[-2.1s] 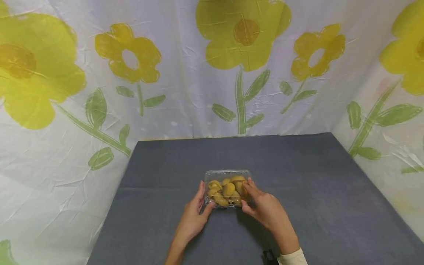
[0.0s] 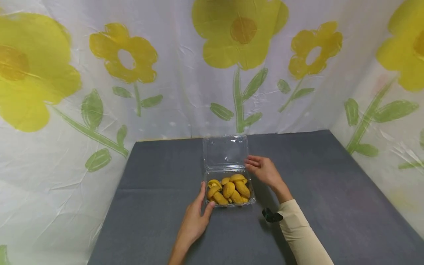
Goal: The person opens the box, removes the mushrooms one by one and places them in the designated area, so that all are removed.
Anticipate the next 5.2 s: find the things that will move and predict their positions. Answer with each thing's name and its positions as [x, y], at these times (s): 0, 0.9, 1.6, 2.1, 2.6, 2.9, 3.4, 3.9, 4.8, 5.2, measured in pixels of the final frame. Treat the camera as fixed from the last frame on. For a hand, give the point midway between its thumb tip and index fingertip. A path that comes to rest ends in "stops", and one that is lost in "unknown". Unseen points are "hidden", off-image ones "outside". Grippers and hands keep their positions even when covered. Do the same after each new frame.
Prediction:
yellow mushroom: [241, 185] [241, 185] [241, 185] [256, 166] [259, 171] [259, 174] [262, 175] [264, 171] stops
yellow mushroom: [233, 193] [233, 193] [233, 193] [233, 193] [233, 193] [233, 193] [233, 193] [233, 193] [239, 179] [264, 171]
right hand: [242, 160] [239, 167] [233, 178] [252, 158] [255, 162] [255, 165] [254, 168] [224, 187] [232, 174] [260, 160]

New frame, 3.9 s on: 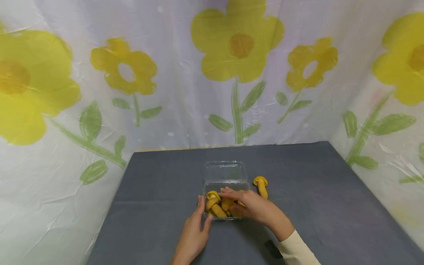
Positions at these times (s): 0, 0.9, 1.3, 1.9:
yellow mushroom: [230, 205] [238, 192] [263, 184] [278, 183]
right hand: [222, 201] [231, 186] [259, 173] [271, 173]

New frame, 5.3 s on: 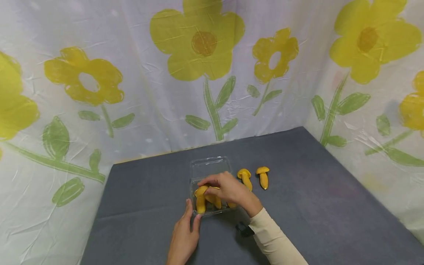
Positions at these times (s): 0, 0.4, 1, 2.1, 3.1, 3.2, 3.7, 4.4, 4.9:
yellow mushroom: [212, 196] [218, 181] [253, 168] [280, 172] stops
right hand: [198, 189] [210, 174] [245, 160] [273, 164] [228, 174] [215, 183] [199, 191] [199, 193] [197, 187]

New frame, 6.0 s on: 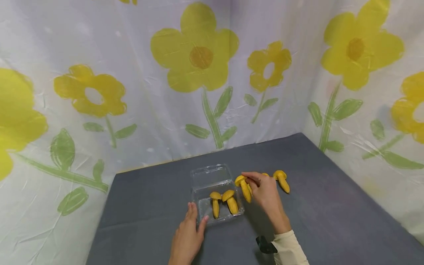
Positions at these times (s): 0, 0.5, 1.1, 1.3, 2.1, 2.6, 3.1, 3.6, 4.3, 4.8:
yellow mushroom: [244, 188] [255, 196] [258, 208] [258, 210] stops
yellow mushroom: [215, 204] [215, 204] [215, 204] [215, 204] [215, 204] [215, 204] [216, 205] [216, 202] [223, 191] [245, 186]
right hand: [240, 176] [249, 184] [251, 195] [251, 198] [228, 187] [209, 197] [209, 196] [210, 193] [219, 182] [242, 177]

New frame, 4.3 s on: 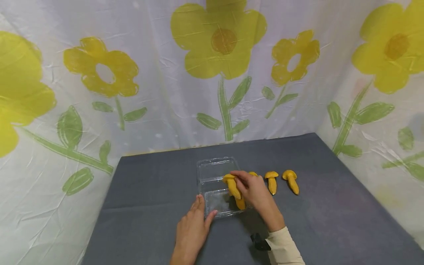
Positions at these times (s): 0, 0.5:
yellow mushroom: [233, 186] [256, 183]
right hand: [228, 176] [253, 174]

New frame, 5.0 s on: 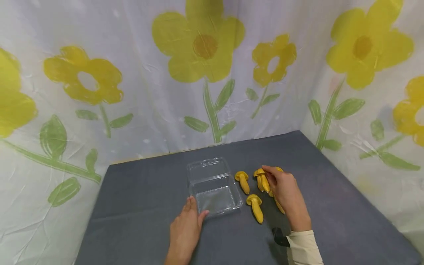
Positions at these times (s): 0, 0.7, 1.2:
yellow mushroom: [263, 180] [298, 194] [299, 194]
right hand: [260, 171] [294, 186] [293, 187]

